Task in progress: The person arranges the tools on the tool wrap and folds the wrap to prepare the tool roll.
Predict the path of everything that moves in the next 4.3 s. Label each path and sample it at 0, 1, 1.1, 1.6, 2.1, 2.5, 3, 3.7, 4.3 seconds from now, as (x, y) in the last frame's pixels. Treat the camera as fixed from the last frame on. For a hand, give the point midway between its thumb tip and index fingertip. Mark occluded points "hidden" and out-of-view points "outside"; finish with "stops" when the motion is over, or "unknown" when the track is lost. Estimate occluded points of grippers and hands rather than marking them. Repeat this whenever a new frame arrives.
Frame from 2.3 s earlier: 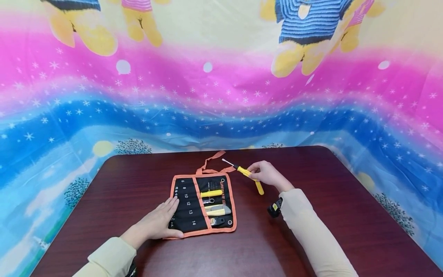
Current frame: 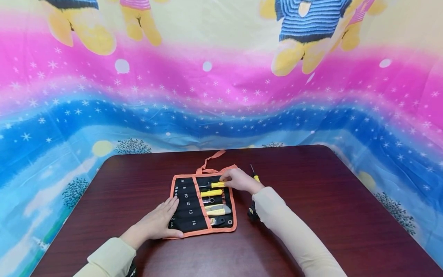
yellow-handled screwdriver: (215, 185) (207, 186) stops
right hand: (223, 183) (214, 186) (214, 187) (213, 187) (209, 186) (209, 186) (216, 174) (240, 165) (256, 171)

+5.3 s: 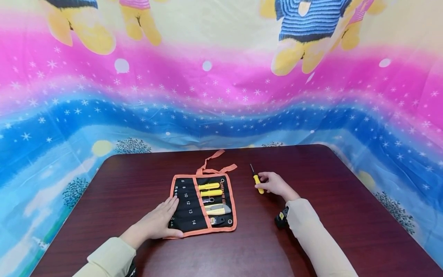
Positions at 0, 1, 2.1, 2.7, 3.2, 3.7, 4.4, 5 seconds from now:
yellow-handled screwdriver: (258, 181) (256, 181) (257, 174) (258, 164) (253, 155) (247, 151) (236, 148) (224, 151)
right hand: (259, 181) (260, 183) (262, 179) (263, 169) (259, 160) (252, 155) (241, 152) (230, 155)

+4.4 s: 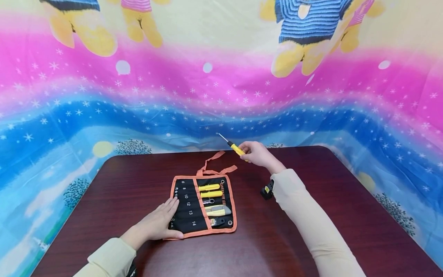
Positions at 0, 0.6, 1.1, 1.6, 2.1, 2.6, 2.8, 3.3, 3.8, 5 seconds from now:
yellow-handled screwdriver: (236, 149) (225, 152) (218, 157) (215, 166) (217, 174) (219, 181) (219, 181) (219, 182) (214, 180) (206, 182)
right hand: (241, 154) (230, 156) (224, 160) (222, 168) (224, 176) (226, 182) (226, 182) (226, 182) (222, 179) (213, 180)

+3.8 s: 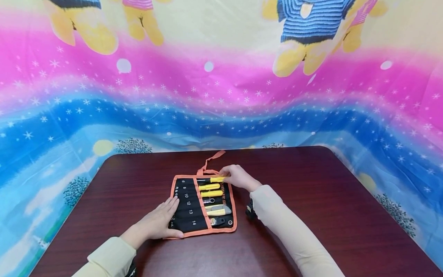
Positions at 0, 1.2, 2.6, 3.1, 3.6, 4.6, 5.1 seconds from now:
yellow-handled screwdriver: (215, 179) (207, 181) stops
black tool wrap with orange trim: (204, 204) (204, 204) (204, 204) (201, 205) (201, 204) (200, 196) (200, 196)
right hand: (222, 178) (213, 180) (216, 194) (229, 218) (235, 227) (230, 189) (228, 186)

